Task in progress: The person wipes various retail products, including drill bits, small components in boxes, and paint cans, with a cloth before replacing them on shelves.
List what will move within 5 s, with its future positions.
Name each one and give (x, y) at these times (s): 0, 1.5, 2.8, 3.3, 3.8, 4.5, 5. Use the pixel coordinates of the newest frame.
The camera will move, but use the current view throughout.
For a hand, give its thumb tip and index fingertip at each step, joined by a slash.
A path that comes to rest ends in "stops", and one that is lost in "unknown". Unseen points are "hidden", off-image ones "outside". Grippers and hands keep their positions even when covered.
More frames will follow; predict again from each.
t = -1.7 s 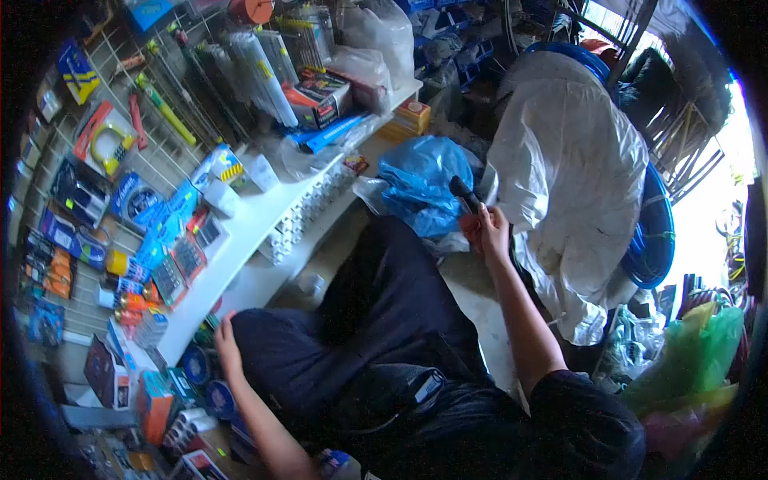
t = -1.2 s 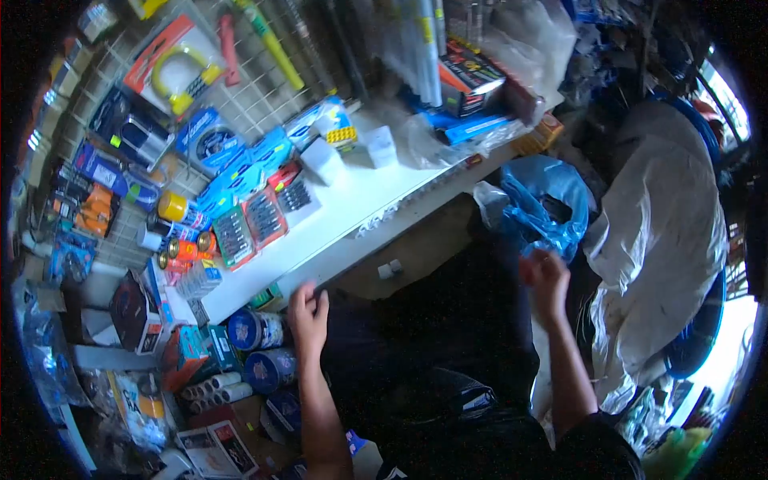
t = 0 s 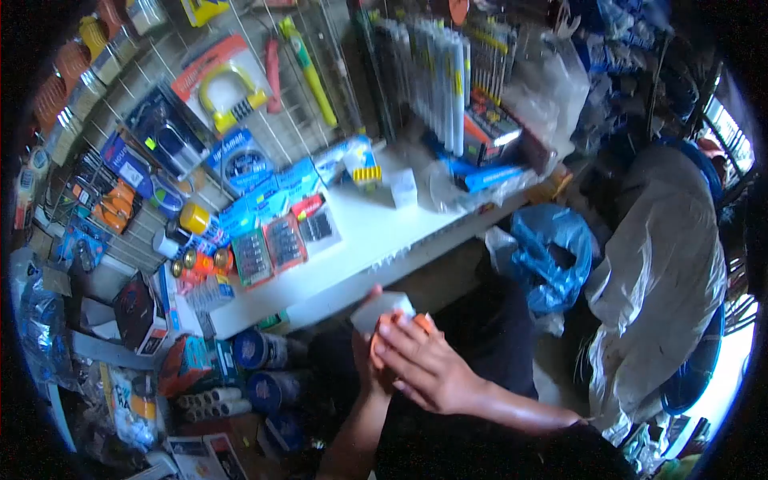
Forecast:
orange cloth: (402, 334) (377, 319) (412, 315) (377, 307) (383, 361) (343, 333) (355, 340)
translucent white plastic box: (378, 313) (366, 335) (397, 385) (402, 367) (409, 314) (417, 300) (413, 304)
left hand: (356, 326)/(378, 299) (362, 362)/(345, 322) (417, 381)/(405, 333) (383, 327)/(372, 299) (386, 379)/(373, 377) (346, 337)/(334, 326) (358, 345)/(346, 332)
right hand: (399, 381)/(381, 344) (392, 371)/(382, 322) (405, 326)/(395, 313) (388, 346)/(381, 305) (426, 284)/(415, 290) (422, 289)/(419, 276) (407, 204)/(406, 168)

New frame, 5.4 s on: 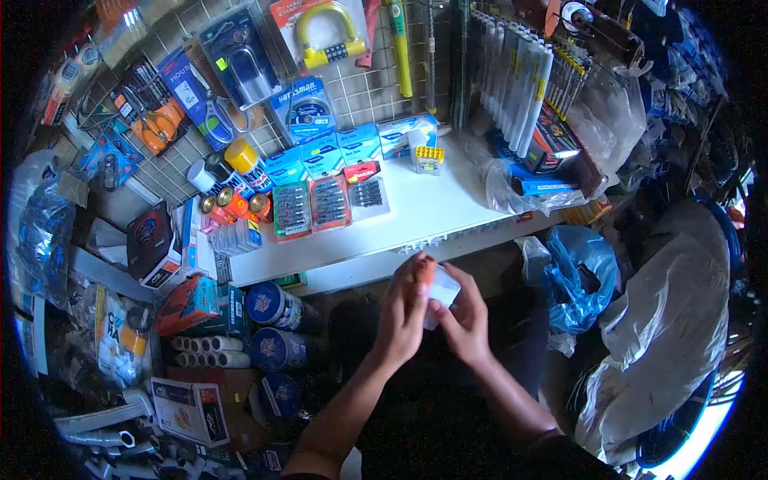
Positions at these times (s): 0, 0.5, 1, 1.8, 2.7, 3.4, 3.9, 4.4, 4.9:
orange cloth: (425, 271) (413, 309) (461, 310) hidden hidden (482, 312) (438, 321) (500, 296) (502, 298)
translucent white plastic box: (440, 292) (454, 330) (458, 320) (464, 304) (432, 305) (445, 292) (407, 300) (393, 293) (401, 297)
left hand: (421, 284)/(422, 259) (423, 312)/(420, 280) (465, 328)/(467, 295) (459, 331)/(450, 290) (413, 300)/(435, 263) (466, 311)/(428, 259) (390, 289)/(404, 282) (392, 302)/(395, 282) (401, 291)/(402, 287)
right hand: (433, 306)/(447, 268) (454, 357)/(456, 297) (467, 330)/(458, 299) (497, 299)/(467, 268) (457, 311)/(435, 305) (476, 318)/(475, 302) (441, 340)/(434, 318) (504, 306)/(503, 295) (507, 310)/(505, 299)

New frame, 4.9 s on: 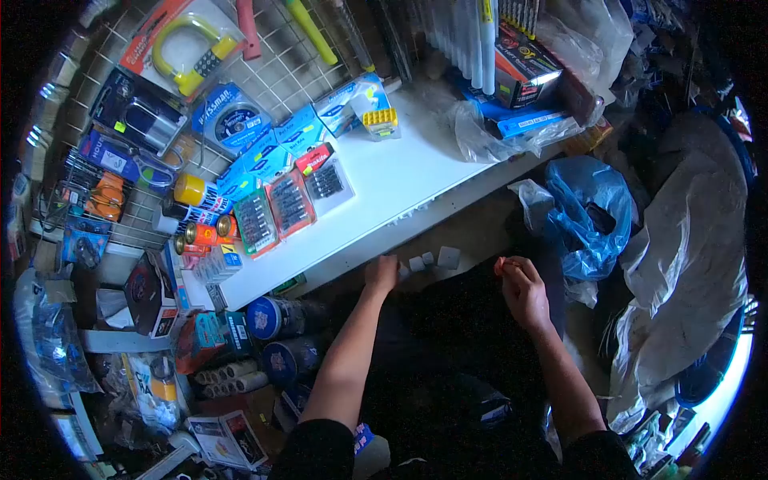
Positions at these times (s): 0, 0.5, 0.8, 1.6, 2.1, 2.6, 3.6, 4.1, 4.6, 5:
orange cloth: (500, 266) (504, 264) (505, 264) (406, 332) (372, 339) (367, 347) (354, 365) (375, 321) (388, 290) (378, 296)
small white plastic box: (361, 106) (361, 98) (348, 118) (395, 278) hidden hidden (370, 324) (398, 328) (401, 311) (394, 339)
left hand: (396, 269)/(397, 264) (357, 113)/(368, 97) (341, 129)/(343, 109) (370, 294)/(394, 262) (378, 334)/(388, 291) (386, 379)/(374, 311) (317, 328)/(360, 295) (361, 311)/(388, 282) (383, 307)/(364, 291) (370, 301)/(365, 290)
right hand: (509, 279)/(504, 267) (510, 279)/(506, 267) (512, 278)/(508, 264) (411, 347)/(385, 322) (403, 353)/(361, 325) (386, 350)/(354, 321) (369, 388)/(349, 324) (369, 351)/(356, 296) (395, 350)/(396, 318) (391, 378)/(390, 333)

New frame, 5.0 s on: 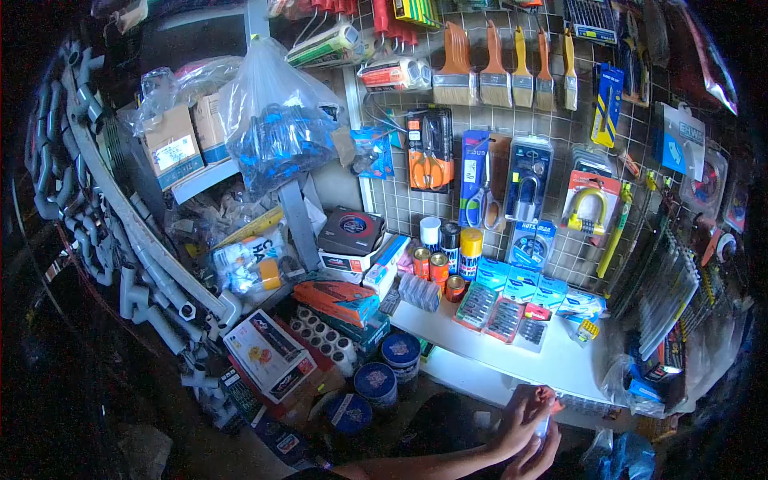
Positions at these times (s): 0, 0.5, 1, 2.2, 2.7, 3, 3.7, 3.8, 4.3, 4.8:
orange cloth: (551, 402) (546, 409) (542, 415) (475, 404) (476, 406) (475, 406) (471, 416) (471, 412) (518, 434) (531, 450)
small white plastic box: (541, 426) (551, 420) (559, 419) (551, 423) (530, 440) (535, 437) (536, 444) stops
clear bit box with yellow top: (587, 330) (587, 330) (587, 330) (587, 330) (587, 330) (587, 330) (581, 365) (576, 386) (525, 431) (524, 444)
left hand: (548, 401)/(545, 396) (548, 430)/(557, 422) (552, 432)/(551, 409) (470, 407)/(473, 399) (470, 411)/(474, 399) (473, 414)/(477, 396) (471, 419)/(477, 407) (473, 413)/(473, 405) (517, 443)/(531, 422) (521, 461)/(542, 441)
right hand: (538, 437)/(551, 419) (536, 443)/(568, 417) (537, 441)/(568, 421) (546, 430)/(564, 412) (530, 440)/(539, 433) (533, 429)/(538, 425) (587, 375)/(589, 366) (581, 400)/(584, 387) (521, 446)/(530, 421) (549, 439)/(534, 430)

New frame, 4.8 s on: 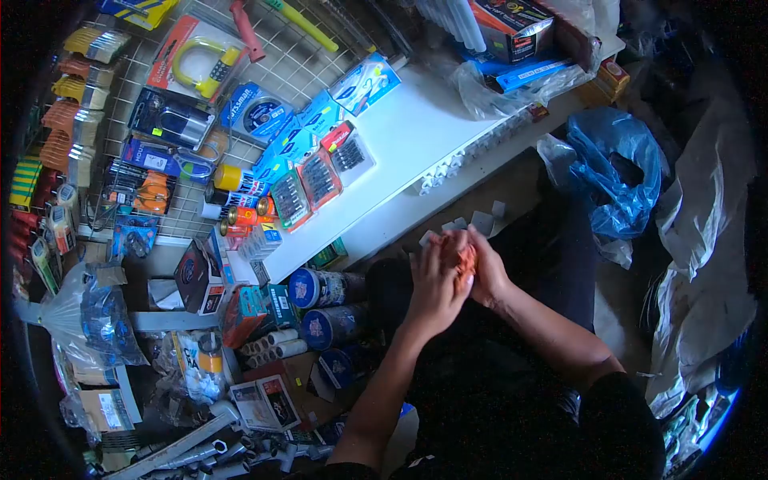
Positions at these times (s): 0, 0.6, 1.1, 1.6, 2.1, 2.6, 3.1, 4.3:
orange cloth: (463, 260) (462, 245) (456, 262) (437, 268) (459, 299) (444, 294) (439, 267) (576, 160)
clear bit box with yellow top: (452, 257) (472, 266) (474, 253) (454, 285) (441, 272) (412, 267) (417, 264) (387, 271)
left hand: (468, 278)/(462, 242) (456, 247)/(457, 216) (477, 271)/(463, 234) (469, 317)/(444, 255) (458, 285)/(432, 257) (436, 282)/(411, 262) (428, 281)/(397, 252) (400, 281)/(378, 265)
right hand: (473, 227)/(445, 235) (484, 217)/(452, 232) (486, 217)/(465, 228) (447, 241)/(441, 249) (445, 247)/(432, 272) (442, 261)/(425, 271) (443, 266)/(434, 246) (584, 175)/(589, 160)

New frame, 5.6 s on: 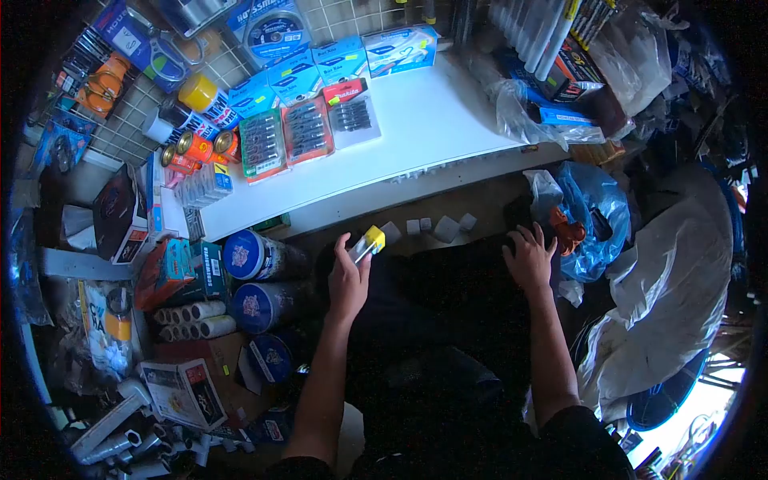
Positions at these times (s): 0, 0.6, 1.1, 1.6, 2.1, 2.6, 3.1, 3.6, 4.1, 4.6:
orange cloth: (566, 229) (566, 229) (566, 229) (562, 225) (504, 136) (430, 71) (427, 129) (441, 126) (505, 241) (425, 288)
clear bit box with yellow top: (367, 245) (370, 221) (385, 219) (385, 217) (385, 217) (385, 217) (385, 217) (385, 217) hidden hidden
long blue and white carton: (401, 50) (401, 50) (401, 50) (401, 50) (401, 50) (401, 50) (397, 79) (422, 85) (420, 277) (430, 309)
left hand: (367, 257)/(347, 236) (366, 222)/(363, 214) (372, 220)/(374, 219) (349, 251)/(347, 242) (349, 249)/(344, 238) (349, 247)/(345, 239) (348, 246)/(346, 240) (351, 250)/(345, 242) (373, 302)/(406, 223) (383, 340)/(397, 262)
right hand: (507, 249)/(513, 236) (506, 248)/(513, 235) (508, 246)/(514, 232) (563, 236)/(570, 223) (520, 144)/(519, 127) (437, 65)/(438, 65) (436, 142)/(442, 111) (443, 117)/(440, 120) (493, 247)/(497, 208) (399, 322)/(375, 262)

